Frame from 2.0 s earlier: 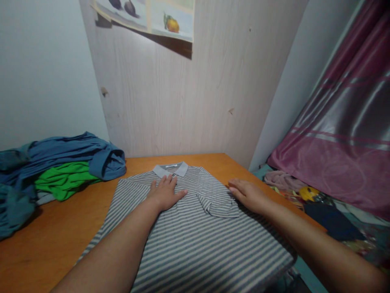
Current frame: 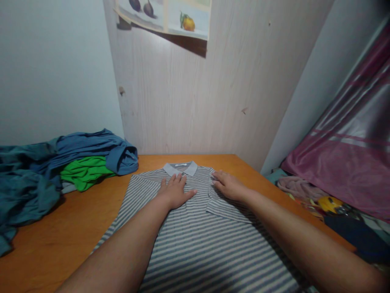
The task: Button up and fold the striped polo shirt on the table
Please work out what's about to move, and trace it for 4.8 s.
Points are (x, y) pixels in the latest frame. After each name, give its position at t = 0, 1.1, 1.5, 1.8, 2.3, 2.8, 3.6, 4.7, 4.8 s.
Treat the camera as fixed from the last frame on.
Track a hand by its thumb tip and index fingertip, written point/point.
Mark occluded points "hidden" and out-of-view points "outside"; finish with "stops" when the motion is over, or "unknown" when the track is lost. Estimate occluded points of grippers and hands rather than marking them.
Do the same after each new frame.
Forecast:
gray and white striped polo shirt: (195, 230) (192, 230) (192, 230) (192, 230) (188, 227) (187, 221) (191, 203) (193, 206) (193, 206)
left hand: (197, 191)/(187, 178) (196, 192)/(187, 178) (196, 187)/(185, 183) (197, 189)/(185, 188) (184, 184)/(175, 176) unknown
right hand: (214, 183)/(211, 176) (206, 180)/(210, 172) (206, 179)/(209, 172) (206, 179)/(209, 172) (205, 179)/(207, 172) (195, 181)/(197, 173) (195, 167)/(197, 161) (228, 173)/(228, 169) (233, 181)/(233, 176)

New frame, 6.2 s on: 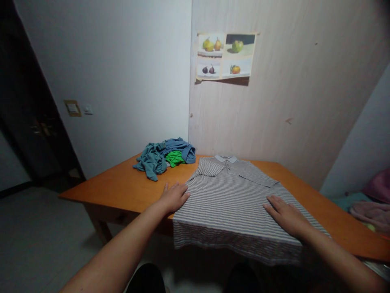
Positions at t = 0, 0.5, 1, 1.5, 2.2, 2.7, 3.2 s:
gray and white striped polo shirt: (232, 195) (232, 195) (232, 195) (232, 195) (233, 196) (235, 202) (236, 208)
left hand: (189, 194)/(189, 188) (187, 194)/(187, 187) (191, 201)/(191, 193) (188, 202)/(187, 196) (181, 230)/(176, 226) (180, 251)/(183, 245) (170, 245)/(172, 233)
right hand: (265, 206)/(267, 198) (265, 205)/(266, 198) (273, 212)/(272, 202) (291, 222)/(287, 213) (329, 251)/(322, 248) (344, 280)/(336, 272) (385, 290)/(372, 270)

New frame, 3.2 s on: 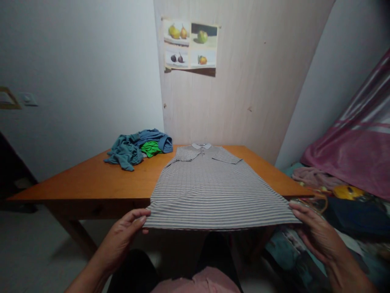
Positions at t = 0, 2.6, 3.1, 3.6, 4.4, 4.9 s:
gray and white striped polo shirt: (210, 186) hidden (205, 171) (206, 170) (203, 177) (205, 177)

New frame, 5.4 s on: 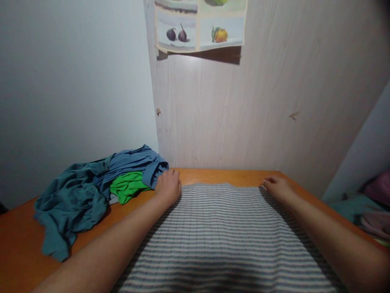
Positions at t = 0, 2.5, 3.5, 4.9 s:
gray and white striped polo shirt: (224, 230) (222, 245) (226, 245) (222, 247)
left hand: (180, 181)/(179, 177) outside outside/(105, 270) outside/(180, 249)
right hand: (260, 180)/(260, 183) (370, 292)/outside (371, 292)/(372, 289) (289, 280)/(282, 247)

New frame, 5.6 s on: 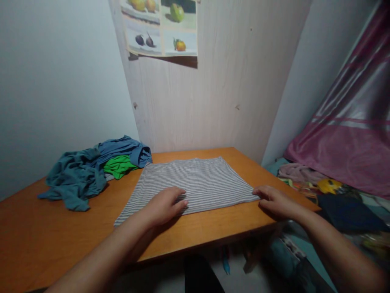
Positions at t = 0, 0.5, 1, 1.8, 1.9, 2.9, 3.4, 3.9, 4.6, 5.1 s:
gray and white striped polo shirt: (189, 181) (185, 182) (187, 182) (191, 182) (191, 181) (198, 175) (203, 168) (186, 169) (189, 148) (195, 187)
left hand: (187, 203)/(187, 196) (234, 212)/(236, 202) (242, 212)/(244, 205) (257, 204)/(245, 193) (249, 191)/(244, 190) (208, 104)/(208, 100) (147, 80)/(146, 80) (119, 91)/(118, 91) (132, 144)/(132, 148) (134, 213)/(132, 225)
right hand: (262, 201)/(253, 195) (249, 202)/(241, 194) (259, 202)/(251, 200) (257, 188)/(255, 191) (257, 185)/(255, 187) unknown

